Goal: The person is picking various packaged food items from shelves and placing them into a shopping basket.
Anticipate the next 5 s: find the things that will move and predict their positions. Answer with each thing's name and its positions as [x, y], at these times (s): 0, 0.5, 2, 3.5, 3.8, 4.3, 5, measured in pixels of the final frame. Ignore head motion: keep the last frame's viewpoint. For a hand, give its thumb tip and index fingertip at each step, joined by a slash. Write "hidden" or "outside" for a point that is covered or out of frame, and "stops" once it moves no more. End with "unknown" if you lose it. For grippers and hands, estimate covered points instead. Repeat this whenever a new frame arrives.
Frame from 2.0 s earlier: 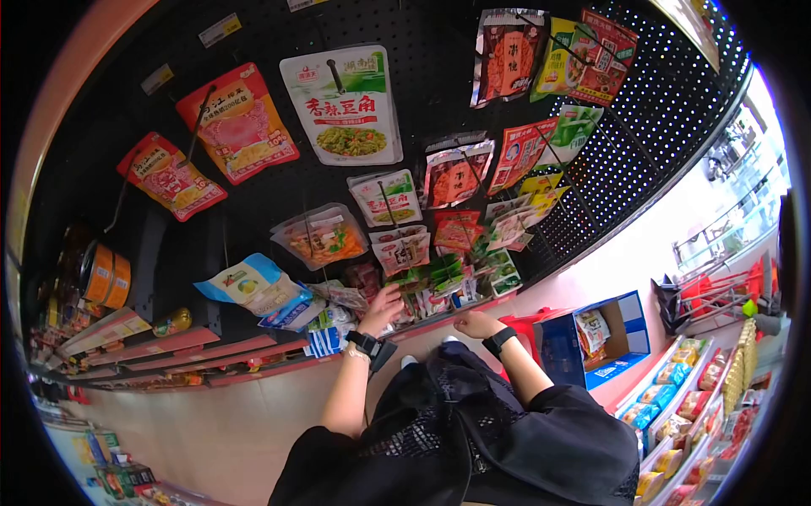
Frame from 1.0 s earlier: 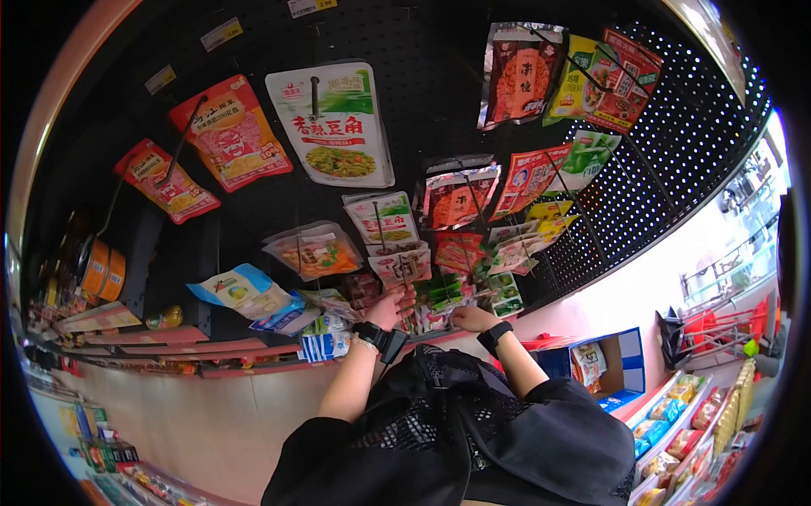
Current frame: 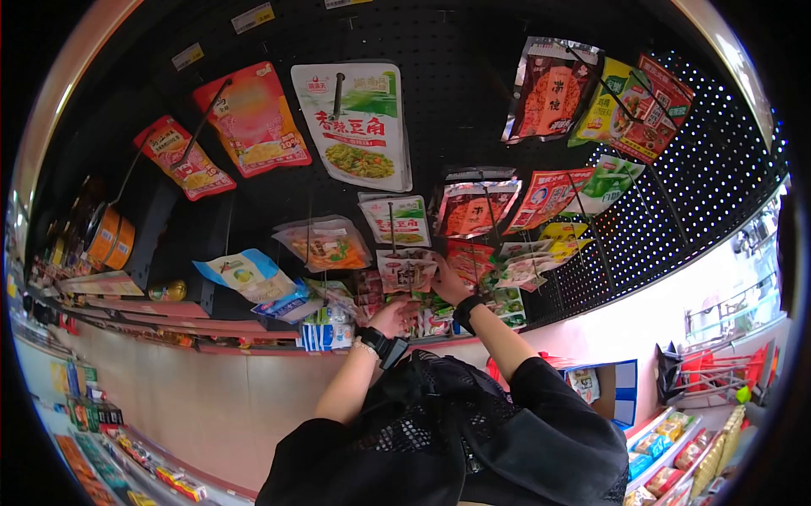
white and pink seasoning packet: [407, 273] [413, 282] [440, 359] [625, 398] [583, 389] stops
left hand: [402, 298]/[409, 294] [403, 302]/[411, 295] [432, 346]/[432, 352] [619, 400]/[615, 406] [580, 391]/[577, 396] [553, 379]/[554, 383] [466, 327]/[471, 329]
right hand: [430, 276]/[435, 248] [424, 281]/[422, 278] [452, 367]/[451, 365] [619, 416]/[622, 409] [589, 402]/[586, 401] [588, 389]/[585, 385] [562, 381]/[561, 380]

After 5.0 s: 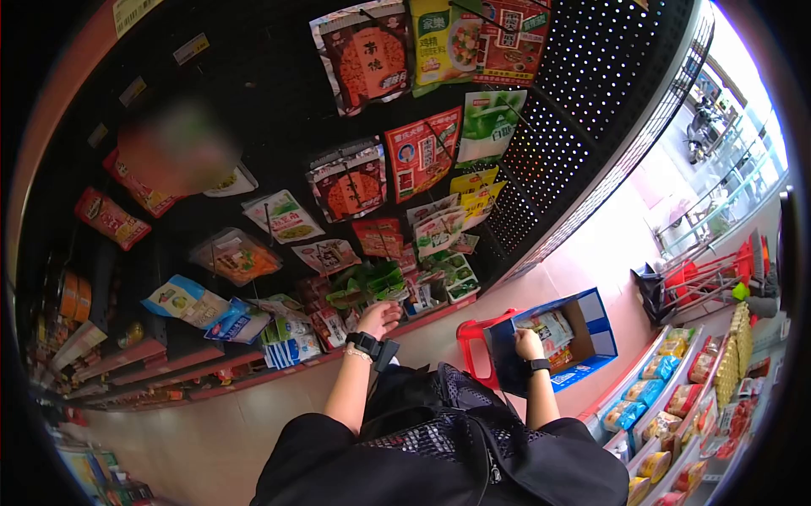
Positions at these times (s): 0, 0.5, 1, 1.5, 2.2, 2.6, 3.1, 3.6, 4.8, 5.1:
small red seasoning packet: [380, 239] [380, 239] [380, 239] [384, 240] [380, 235] [381, 233] [380, 237] [377, 241] [393, 276] [395, 279]
left hand: [387, 300]/[393, 300] [330, 280]/[337, 282] [345, 284]/[350, 287] [374, 251]/[360, 226] [370, 237]/[352, 224] [367, 238]/[346, 232] [374, 243]/[366, 242] [380, 245]/[376, 240] [386, 268]/[379, 265] [381, 266]/[379, 266]
right hand: [514, 330]/[515, 329] [516, 330]/[518, 328] [465, 303]/[459, 299] [416, 268]/[412, 253] [398, 245]/[404, 215] [396, 239]/[394, 207] [394, 240]/[384, 208] [393, 239]/[381, 212] [401, 250]/[400, 247] [404, 256]/[404, 256]

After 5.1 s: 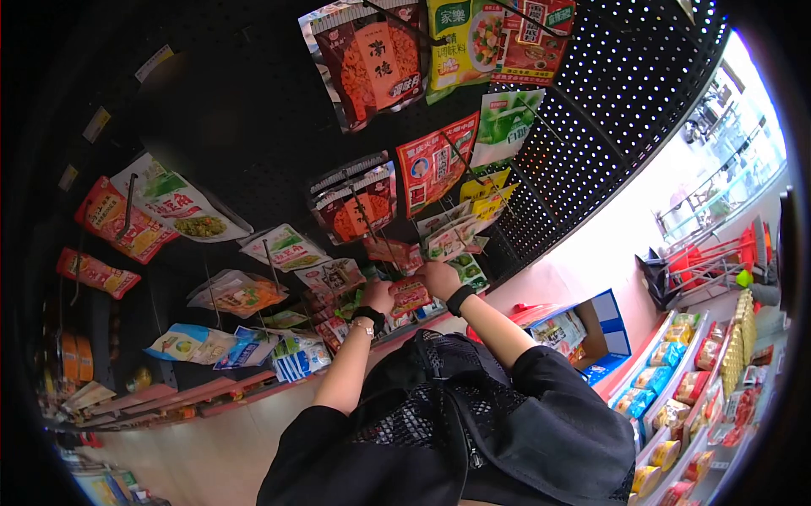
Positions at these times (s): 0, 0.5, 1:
small red seasoning packet: [408, 295] [415, 308] [433, 364]
left hand: [394, 285]/[391, 284] [399, 303]/[397, 301] [427, 357]/[427, 351]
right hand: [418, 273]/[418, 272] [427, 298]/[425, 295] [448, 358]/[447, 355]

